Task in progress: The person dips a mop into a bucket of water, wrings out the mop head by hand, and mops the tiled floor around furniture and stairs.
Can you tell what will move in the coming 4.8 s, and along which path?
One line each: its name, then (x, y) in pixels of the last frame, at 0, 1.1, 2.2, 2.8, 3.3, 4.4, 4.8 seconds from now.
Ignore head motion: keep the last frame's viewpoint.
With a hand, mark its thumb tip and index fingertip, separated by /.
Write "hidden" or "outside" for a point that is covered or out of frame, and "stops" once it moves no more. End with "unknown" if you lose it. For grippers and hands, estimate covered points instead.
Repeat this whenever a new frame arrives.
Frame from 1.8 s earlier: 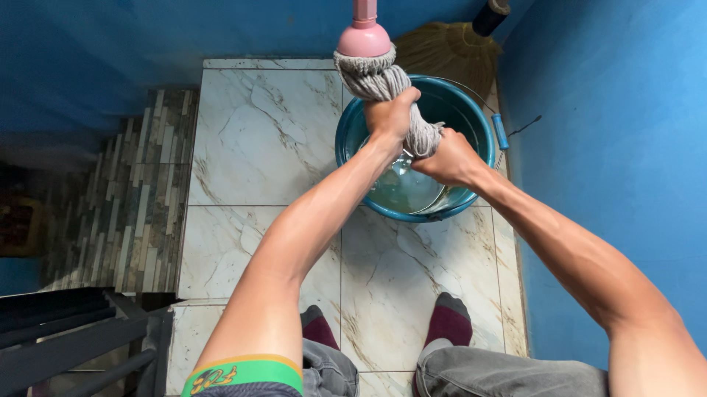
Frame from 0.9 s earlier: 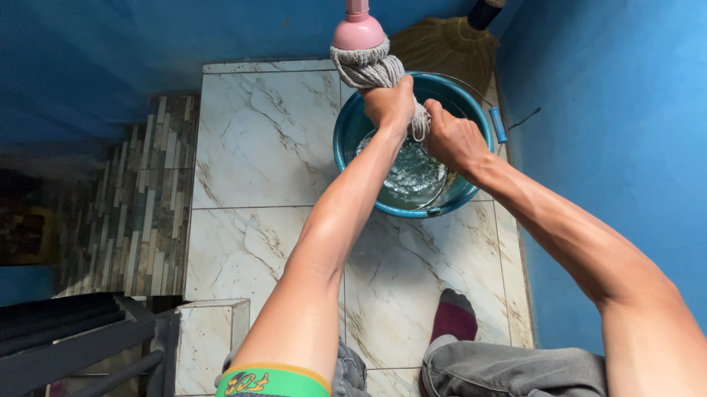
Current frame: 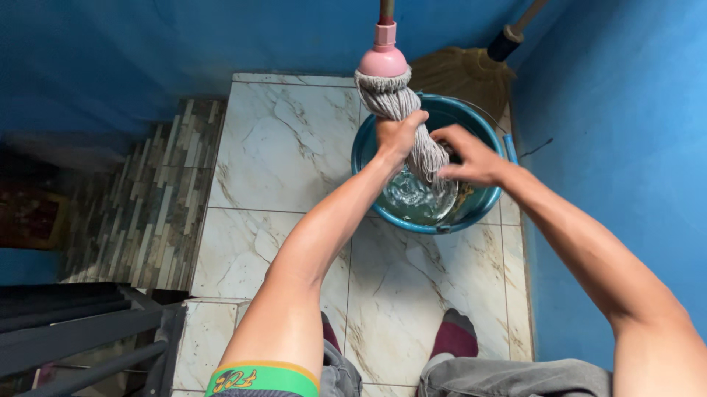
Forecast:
string mop with red handle and pink cap: (387, 83) outside hidden hidden hidden hidden hidden
left hand: (423, 112)/(417, 108) (423, 162)/(370, 142) unknown
right hand: (438, 171)/(433, 132) outside unknown

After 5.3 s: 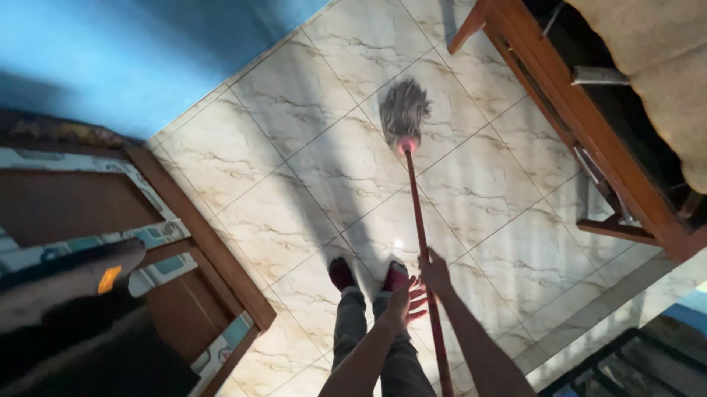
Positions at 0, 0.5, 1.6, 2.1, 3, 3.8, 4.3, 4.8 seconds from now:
string mop with red handle and pink cap: (418, 210) (407, 159) (428, 117) (433, 37) (420, 55) (401, 60) (392, 106) (420, 44)
left hand: (414, 276)/(421, 279) (391, 240)/(405, 246) (425, 164)/(431, 169) (411, 136)/(417, 136) (414, 110)/(422, 118) (404, 130)/(401, 131) (402, 153)/(392, 147) (406, 107)/(403, 103)
right hand: (417, 253)/(417, 252) (408, 184)/(413, 178) (431, 187)/(432, 174) (437, 103)/(445, 95) (431, 127)/(436, 119) (407, 154)/(413, 144) (400, 218)/(404, 207) (406, 114)/(412, 104)

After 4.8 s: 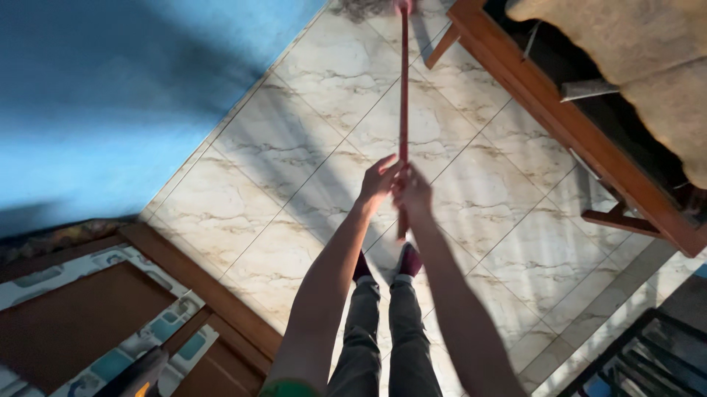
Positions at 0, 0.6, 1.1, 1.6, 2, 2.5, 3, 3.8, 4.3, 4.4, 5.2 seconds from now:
string mop with red handle and pink cap: (404, 99) (397, 129) (392, 112) (428, 54) (415, 85) (386, 139) (376, 94) (373, 120) (393, 121) (402, 143) (440, 139)
left hand: (401, 165)/(396, 156) (391, 182)/(386, 187) (370, 185)/(362, 171) (345, 161)/(363, 170) (346, 174)/(369, 179) (400, 216)/(399, 220) (381, 200)/(382, 192) (398, 192)/(392, 186) (407, 176)/(398, 161) (416, 193)/(404, 172) (429, 233)/(425, 225)
right hand: (403, 176)/(407, 161) (374, 214)/(378, 201) (339, 216)/(333, 228) (409, 94)/(396, 111) (369, 170)/(374, 174) (368, 287)/(387, 275) (392, 197)/(401, 179) (399, 242)/(400, 230) (409, 224)/(402, 224) (419, 262)/(407, 258) (452, 211)/(450, 203)

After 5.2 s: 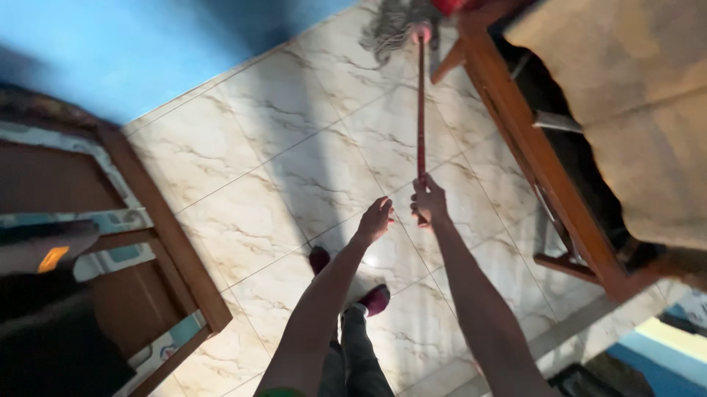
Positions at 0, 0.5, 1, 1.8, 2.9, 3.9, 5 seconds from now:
string mop with red handle and pink cap: (421, 110) (333, 157) (331, 154) (318, 102) (362, 72) (174, 170) (264, 188)
left hand: (390, 203)/(388, 199) (372, 218)/(364, 215) (363, 217)/(352, 212) (343, 177)/(331, 164) (404, 136)/(395, 143) (235, 201)/(222, 202) (353, 209)/(323, 215)
right hand: (415, 180)/(415, 177) (384, 256)/(386, 230) (368, 262)/(371, 247) (335, 204)/(341, 194) (406, 187)/(411, 178) (251, 253)/(259, 249) (377, 237)/(368, 223)

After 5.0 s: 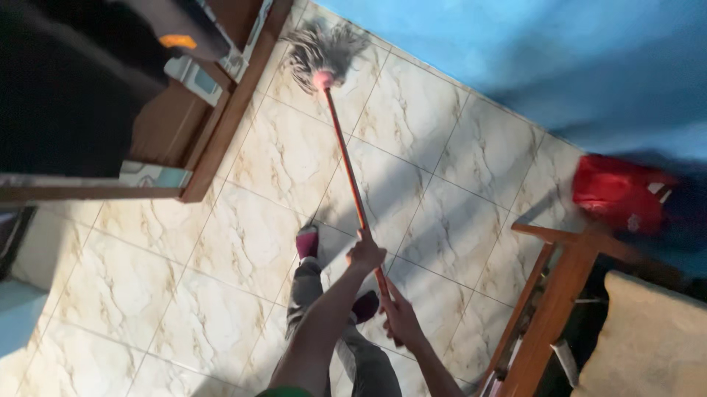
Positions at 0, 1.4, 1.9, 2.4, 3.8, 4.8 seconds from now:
string mop with red handle and pink cap: (348, 165) (320, 205) (309, 173) (332, 147) (362, 203) (409, 224)
left hand: (382, 250)/(356, 227) (361, 267)/(359, 266) (344, 253)/(350, 251) (345, 262)/(356, 260) (362, 254)/(352, 233) (403, 285)/(400, 277)
right hand: (384, 297)/(386, 277) (387, 340)/(393, 314) (355, 280)/(357, 257) (356, 228)/(359, 217) (351, 363)/(347, 361) (395, 319)/(402, 303)

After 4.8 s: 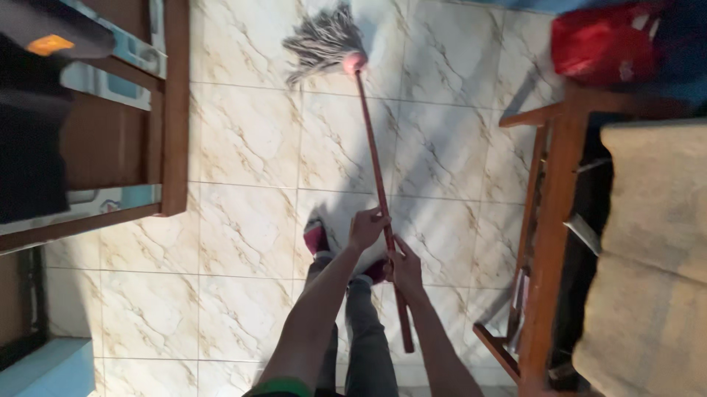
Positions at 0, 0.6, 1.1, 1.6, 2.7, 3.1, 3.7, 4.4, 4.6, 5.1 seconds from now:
string mop with red handle and pink cap: (373, 154) (446, 169) (418, 136) (402, 174) (381, 175) (415, 120) (403, 190) (455, 179) (434, 212) (416, 259)
left hand: (388, 217)/(384, 211) (432, 225)/(426, 212) (421, 186)/(414, 174) (388, 218)/(384, 209) (369, 225)/(364, 220) (384, 182)/(385, 173) (370, 230)/(361, 232) (380, 231)/(382, 239) (379, 263)/(377, 263) (372, 305)/(370, 294)
right hand: (389, 251)/(393, 234) (422, 246)/(427, 232) (421, 198)/(422, 183) (385, 283)/(390, 267) (342, 291)/(352, 277) (377, 191)/(388, 185) (335, 281)/(345, 271) (417, 239)/(426, 230) (382, 294)/(392, 284) (343, 347)/(350, 336)

